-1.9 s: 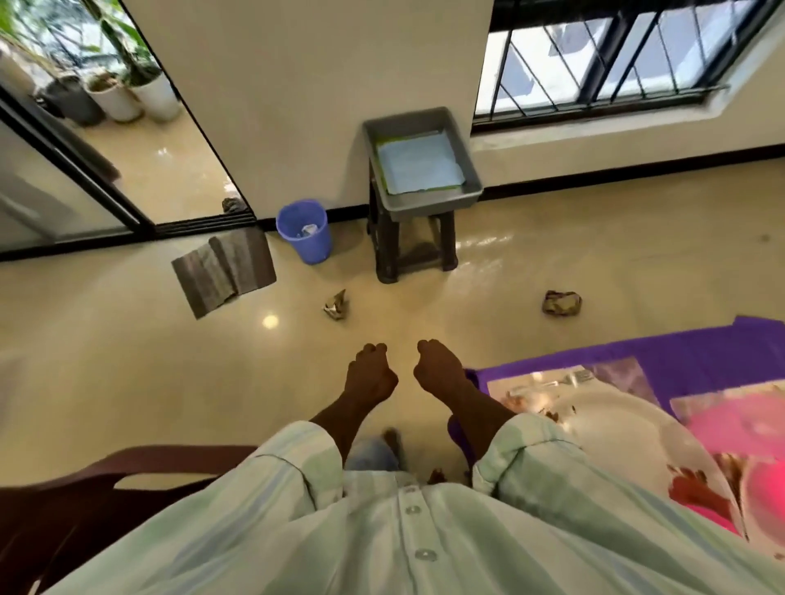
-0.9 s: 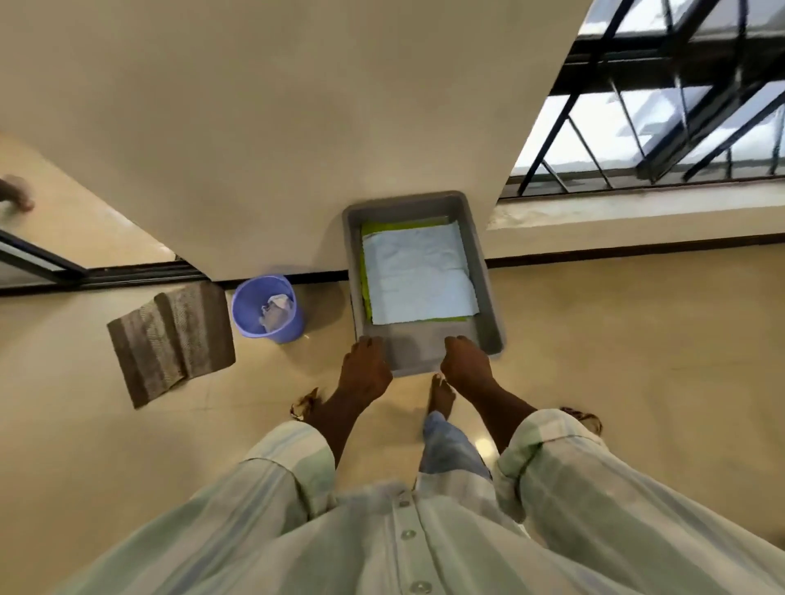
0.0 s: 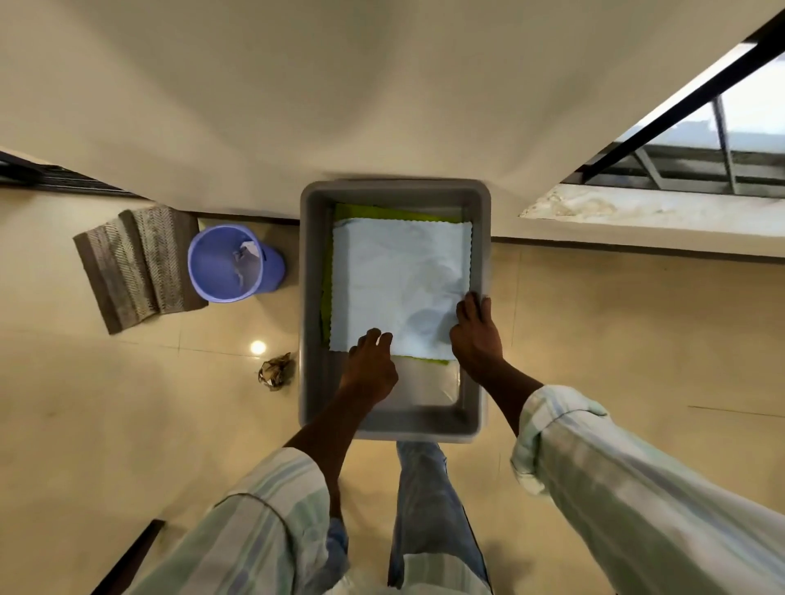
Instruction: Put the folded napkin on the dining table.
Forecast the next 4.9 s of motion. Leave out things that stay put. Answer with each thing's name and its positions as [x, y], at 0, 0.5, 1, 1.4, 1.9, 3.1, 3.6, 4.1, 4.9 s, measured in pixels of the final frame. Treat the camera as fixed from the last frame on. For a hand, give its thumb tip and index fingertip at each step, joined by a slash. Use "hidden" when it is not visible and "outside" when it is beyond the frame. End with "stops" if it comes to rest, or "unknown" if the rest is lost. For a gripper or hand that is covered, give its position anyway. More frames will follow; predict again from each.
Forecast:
light blue cloth napkin: [400, 287] [400, 287] [397, 289] [378, 312] [333, 429] [347, 422] [366, 409] [371, 459] [354, 493]
left hand: [385, 361]/[388, 335] [387, 323]/[385, 300] [371, 333]/[371, 309] [353, 345]/[353, 318] [344, 427]/[348, 353] [210, 319]/[226, 305] [188, 286]/[201, 284] [330, 379]/[332, 393] [370, 410]/[377, 448]
right hand: [462, 346]/[468, 341] [464, 257]/[464, 223] [452, 260]/[455, 249] [430, 283]/[430, 273] [346, 379]/[344, 382] [568, 398]/[545, 388] [477, 403]/[495, 385] [430, 420]/[418, 465] [379, 446]/[359, 427]

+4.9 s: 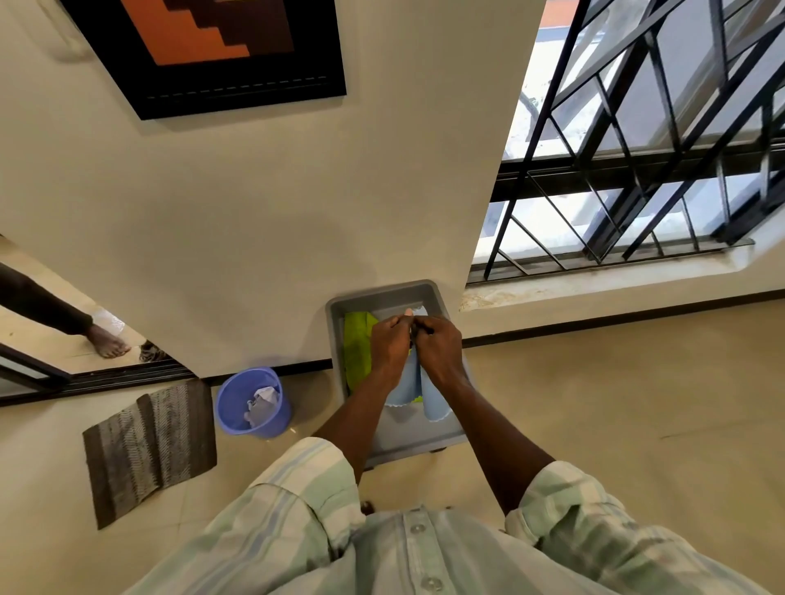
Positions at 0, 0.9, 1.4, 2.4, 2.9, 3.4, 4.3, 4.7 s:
light blue cloth napkin: [413, 374] [404, 333] [400, 325] [402, 327] [395, 300] [396, 330] stops
left hand: [411, 315]/[419, 330] [373, 289]/[380, 293] [372, 280]/[377, 280] [359, 293]/[366, 298] [361, 240]/[368, 244] [361, 300]/[373, 304] [368, 313]/[366, 307] [362, 325]/[359, 308]
right hand: [420, 329]/[407, 327] [423, 318]/[433, 315] [422, 312]/[423, 313] [438, 294]/[439, 302] [416, 271]/[407, 272] [410, 294]/[405, 293] [430, 329]/[430, 310] [431, 318]/[428, 309]

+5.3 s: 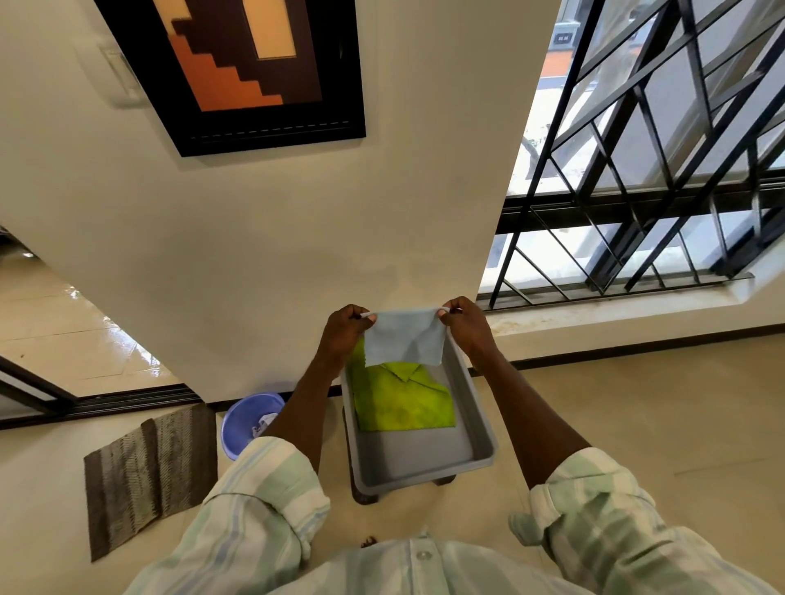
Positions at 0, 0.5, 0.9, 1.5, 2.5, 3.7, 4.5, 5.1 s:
light blue cloth napkin: [405, 337] [408, 359] [412, 353] [467, 340] [772, 448] outside hidden hidden
left hand: [373, 317]/[371, 322] [389, 334]/[394, 343] [394, 346]/[397, 349] [435, 339]/[439, 330] outside/[782, 427] outside unknown
right hand: [442, 312]/[442, 315] [433, 324]/[433, 331] [428, 350]/[427, 341] [493, 360]/[492, 345] outside outside unknown

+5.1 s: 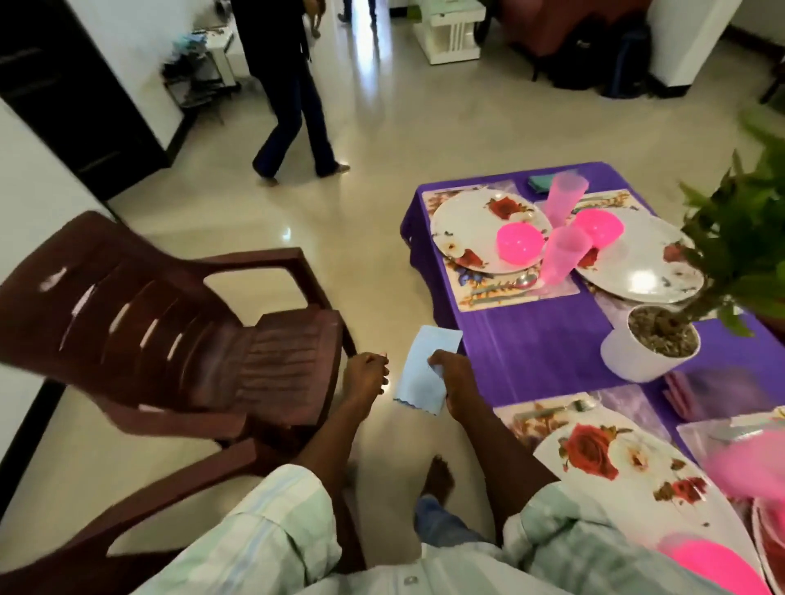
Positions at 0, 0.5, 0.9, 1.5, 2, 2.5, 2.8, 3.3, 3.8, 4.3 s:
light blue cloth napkin: [426, 368] [506, 308] [520, 309] [537, 311] [537, 315] [537, 315] [537, 315] hidden hidden hidden
left hand: [384, 356]/[389, 367] [481, 274]/[480, 287] [511, 267]/[503, 278] [516, 266]/[505, 274] [531, 278]/[538, 282] [584, 405]/[597, 416] outside outside outside outside
right hand: [426, 360]/[428, 359] [513, 302]/[515, 305] [523, 306]/[526, 307] [523, 309]/[559, 307] [532, 315]/[559, 315] [583, 434]/[576, 437] outside outside outside unknown

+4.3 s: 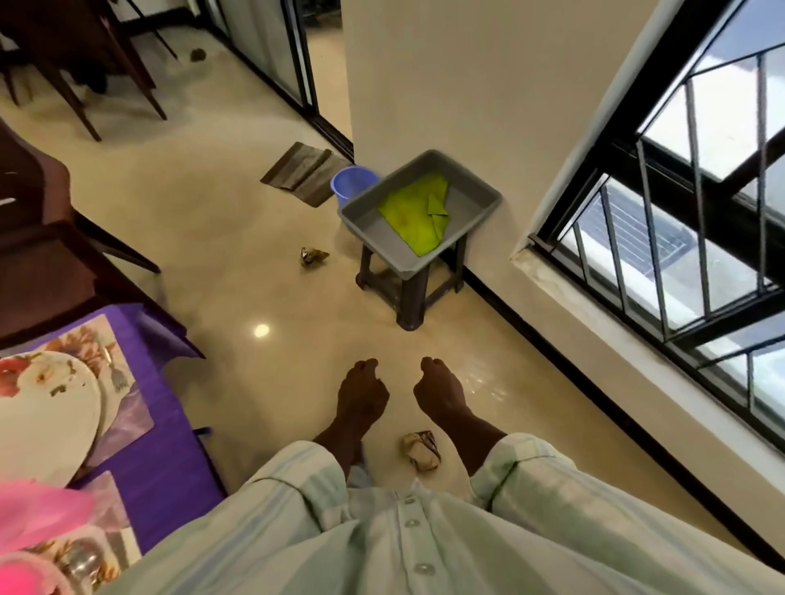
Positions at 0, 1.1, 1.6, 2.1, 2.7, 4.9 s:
lime green cloth napkin: [416, 212] [416, 212] [416, 212] [417, 193] [398, 163] [393, 186]
left hand: [378, 382]/[372, 360] [351, 209]/[354, 206] [381, 197]/[386, 198] [382, 182]/[389, 178] [399, 115]/[409, 111] [399, 148]/[396, 144]
right hand: [426, 384]/[424, 373] [384, 223]/[391, 221] [397, 234]/[405, 230] [408, 200]/[410, 205] [408, 95]/[416, 109] [404, 146]/[400, 147]

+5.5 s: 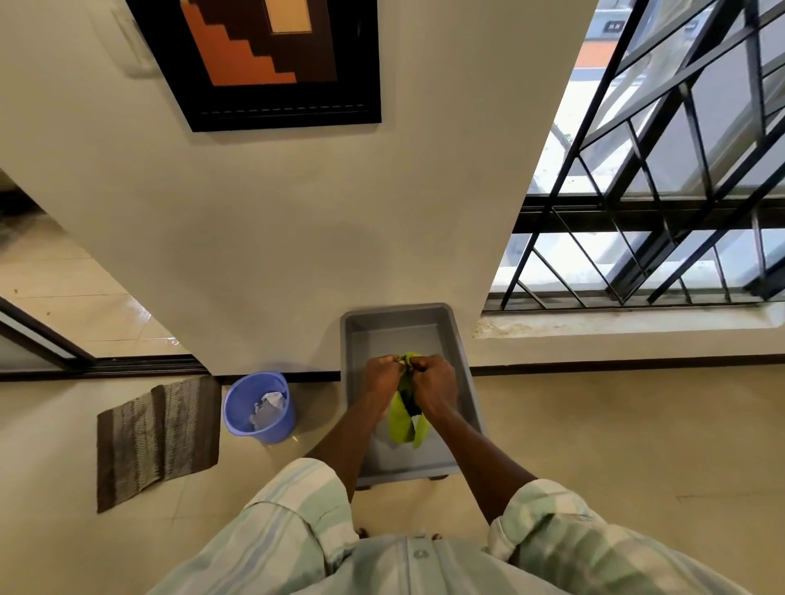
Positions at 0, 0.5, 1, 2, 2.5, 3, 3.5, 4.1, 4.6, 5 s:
lime green cloth napkin: [406, 406] [395, 382] [382, 358] [399, 320] [378, 296] [391, 360] [388, 369] [386, 352] [386, 281] [392, 363]
left hand: [402, 373]/[410, 371] [379, 353]/[389, 352] [349, 324]/[361, 319] [336, 308]/[345, 309] [323, 217]/[363, 234] [370, 333]/[377, 344] [359, 356]/[358, 340] [352, 342]/[358, 330] [343, 237]/[354, 241] [373, 364]/[380, 353]
right hand: [421, 368]/[413, 373] [411, 367]/[409, 357] [428, 328]/[421, 329] [398, 299]/[409, 307] [420, 230]/[408, 223] [413, 323]/[409, 336] [414, 353]/[415, 339] [419, 336]/[416, 335] [422, 234]/[419, 244] [408, 358]/[409, 354]

